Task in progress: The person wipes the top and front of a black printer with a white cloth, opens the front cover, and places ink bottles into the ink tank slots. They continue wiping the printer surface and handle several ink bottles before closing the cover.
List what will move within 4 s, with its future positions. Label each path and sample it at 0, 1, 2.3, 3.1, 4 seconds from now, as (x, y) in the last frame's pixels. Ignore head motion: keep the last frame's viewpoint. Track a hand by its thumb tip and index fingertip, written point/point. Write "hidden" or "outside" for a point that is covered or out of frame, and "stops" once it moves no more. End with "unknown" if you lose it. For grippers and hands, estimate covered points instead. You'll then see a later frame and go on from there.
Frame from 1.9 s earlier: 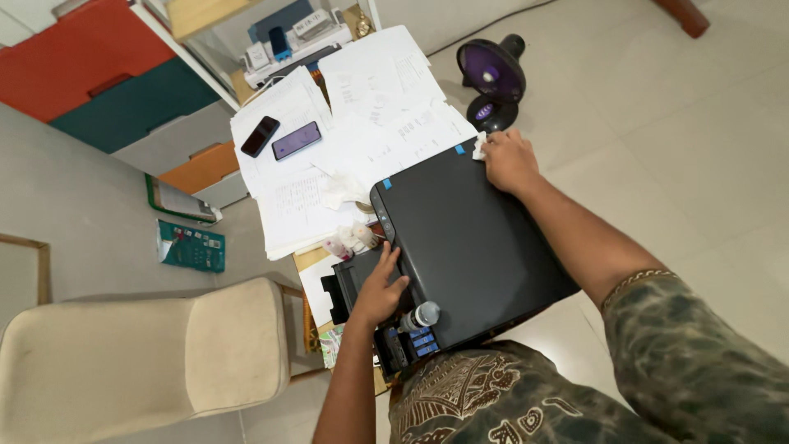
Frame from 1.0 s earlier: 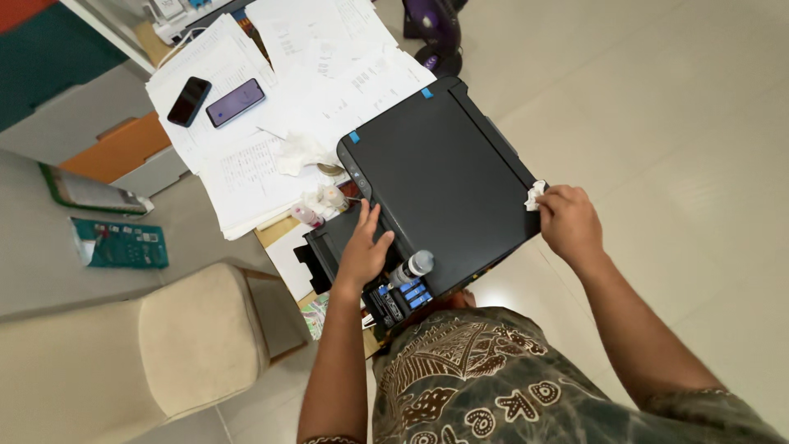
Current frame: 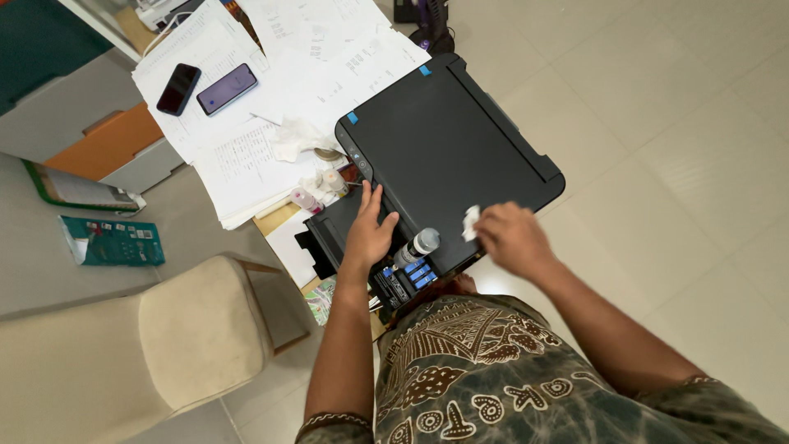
crumpled white wiping tissue: (472, 222) (437, 218) (436, 207) (472, 171) (497, 153)
right hand: (480, 233)/(478, 232) (446, 233)/(443, 229) (445, 216)/(442, 213) (479, 183)/(475, 180) (501, 165)/(499, 161)

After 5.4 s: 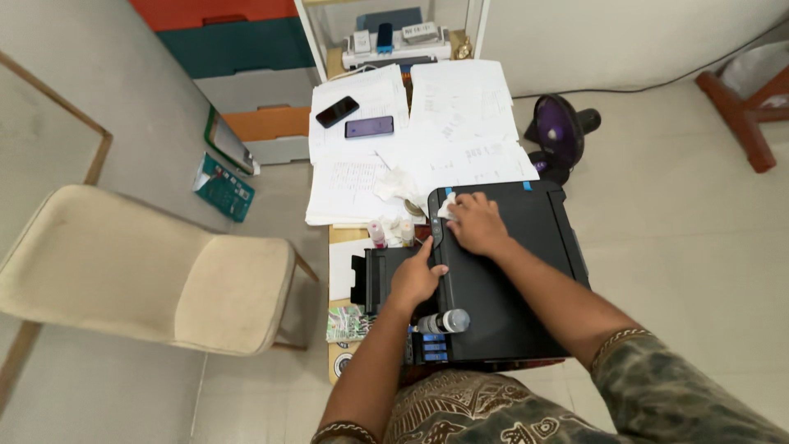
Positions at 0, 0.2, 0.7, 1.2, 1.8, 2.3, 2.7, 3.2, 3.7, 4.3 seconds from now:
crumpled white wiping tissue: (448, 206) (483, 200) (511, 213) (489, 245) (497, 239) stops
black ink bottle: (444, 322) (444, 322) (444, 322) (444, 322) (464, 313) (477, 293) (484, 285) (492, 279) (495, 286) (500, 302)
blue ink tank cap: (411, 328) (411, 328) (411, 328) (411, 328) (411, 328) (411, 328) (417, 320) (422, 309) stops
left hand: (446, 270)/(429, 235) (444, 269)/(427, 236) (438, 266)/(420, 233) (407, 277)/(400, 260) (394, 292)/(394, 279) (405, 311)/(405, 303) (408, 317)/(412, 310) (409, 320)/(417, 303) (408, 326)/(414, 312) (398, 317)/(406, 309)
right hand: (452, 226)/(451, 209) (483, 218)/(486, 203) (505, 233)/(511, 215) (470, 278)/(472, 258) (453, 317)/(461, 296) (470, 323)/(484, 308) (477, 323)/(476, 288) (499, 303)/(489, 274) (490, 311)/(494, 285) (477, 324)/(491, 301)

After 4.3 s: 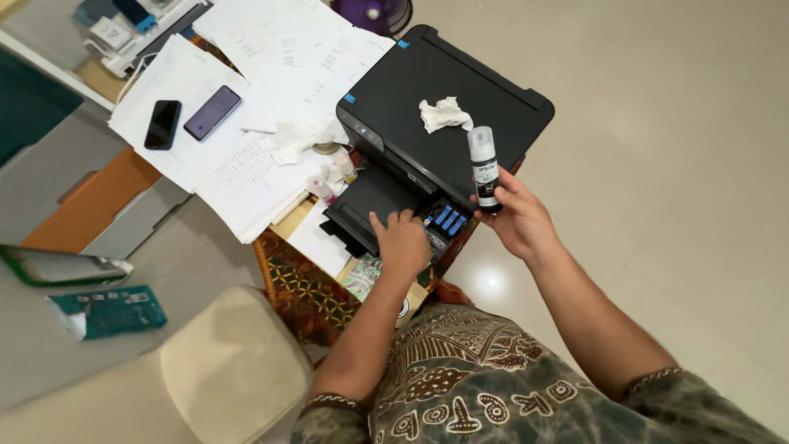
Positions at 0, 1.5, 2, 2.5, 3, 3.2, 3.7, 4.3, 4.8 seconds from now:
black ink bottle: (485, 169) (485, 169) (478, 173) (437, 193) (434, 179) (434, 181) (437, 183) (373, 178) (336, 176)
magenta ink bottle: (322, 190) (322, 190) (322, 190) (322, 190) (322, 190) (322, 190) (322, 190) (317, 178) (289, 168)
left hand: (415, 239)/(415, 227) (440, 234)/(435, 210) (432, 227)/(431, 204) (422, 235)/(421, 209) (428, 224)/(422, 204) (433, 224)/(424, 203) (372, 212)/(364, 196) (321, 196)/(312, 164) (284, 161)/(298, 154)
right hand: (498, 189)/(490, 166) (497, 191)/(491, 167) (481, 196)/(481, 171) (435, 217)/(437, 199) (441, 204)/(436, 189) (438, 200)/(434, 186) (430, 198)/(432, 181) (354, 184)/(365, 172) (317, 182)/(327, 169)

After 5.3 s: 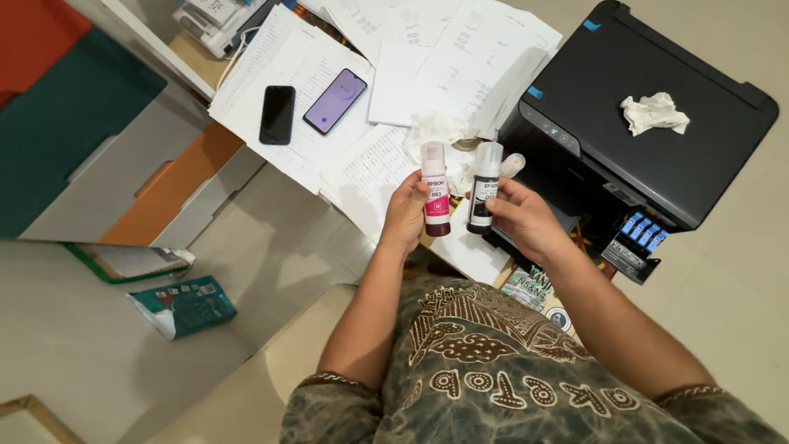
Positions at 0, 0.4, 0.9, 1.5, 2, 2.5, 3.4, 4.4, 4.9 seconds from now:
black ink bottle: (485, 187) (538, 222) (665, 310) (604, 268) (480, 207) (482, 209) (444, 165) (446, 178) (446, 178)
magenta ink bottle: (435, 189) (503, 210) (583, 245) (518, 206) (448, 192) (463, 203) (423, 171) (428, 179) (428, 179)
yellow ink bottle: (510, 166) (510, 166) (510, 166) (510, 166) (510, 166) (510, 166) (510, 166) (514, 194) (516, 207)
left hand: (421, 183)/(436, 171) (498, 197)/(508, 196) (584, 260)/(596, 243) (525, 225)/(525, 202) (458, 204)/(456, 181) (464, 217)/(466, 194) (433, 188)/(424, 162) (508, 225)/(498, 182) (515, 238)/(515, 223)
right hand: (487, 200)/(478, 181) (540, 235)/(536, 216) (665, 318)/(658, 300) (598, 278)/(597, 263) (471, 220)/(482, 200) (472, 225)/(486, 202) (448, 179)/(454, 162) (537, 185)/(546, 167) (536, 223)/(530, 211)

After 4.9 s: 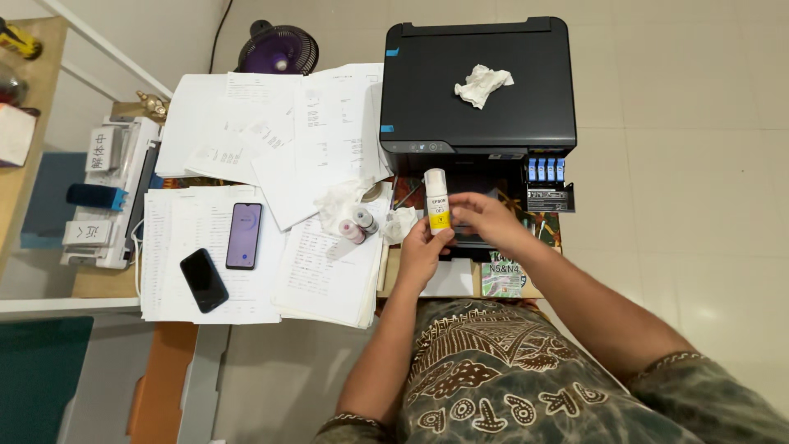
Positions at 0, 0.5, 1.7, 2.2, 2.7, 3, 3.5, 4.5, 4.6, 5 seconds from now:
yellow ink bottle: (438, 202) (444, 204) (552, 197) (582, 175) (583, 173) (584, 170) (578, 170) (587, 169) stops
left hand: (450, 231)/(444, 217) (456, 232)/(450, 215) (508, 226)/(504, 219) (530, 182)/(532, 162) (528, 180)/(533, 158) (529, 178)/(532, 158) (532, 178)/(536, 157) (535, 173)/(536, 160) (535, 169)/(534, 160) (534, 169)/(533, 165)
right hand: (455, 209)/(447, 201) (457, 214)/(451, 200) (554, 196)/(546, 191) (588, 172)/(575, 164) (590, 177)/(578, 159) (591, 180)/(580, 156) (586, 188)/(575, 153) (594, 190)/(587, 150) stops

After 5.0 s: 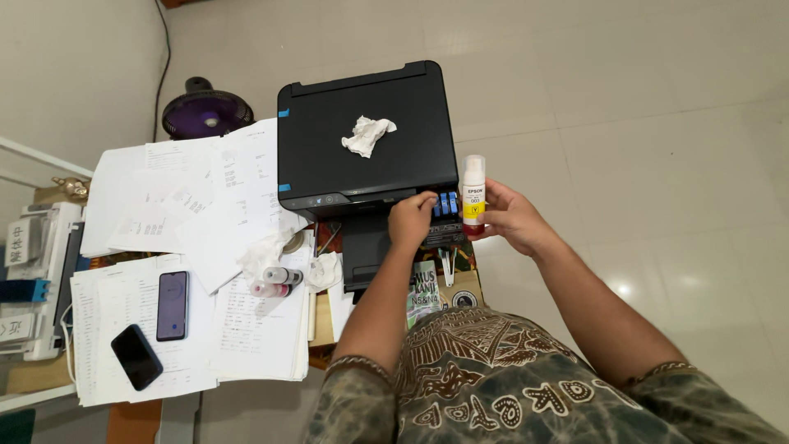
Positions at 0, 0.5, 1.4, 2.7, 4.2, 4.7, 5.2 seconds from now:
yellow ink bottle: (473, 196) (464, 196) (443, 207) (504, 232) (456, 181) (458, 182) (454, 175)
blue ink tank cap: (436, 205) (444, 222) hidden hidden hidden hidden hidden
left hand: (433, 200)/(434, 196) (443, 233)/(441, 224) (450, 248)/(433, 224) (507, 233)/(480, 207) (459, 199)/(449, 182) (457, 198)/(447, 177) (448, 205)/(439, 195)
right hand: (478, 217)/(469, 181) (470, 218)/(460, 182) (455, 232)/(439, 198) (521, 251)/(497, 235) (455, 191)/(457, 168) (455, 195)/(456, 173) (453, 189)/(454, 164)

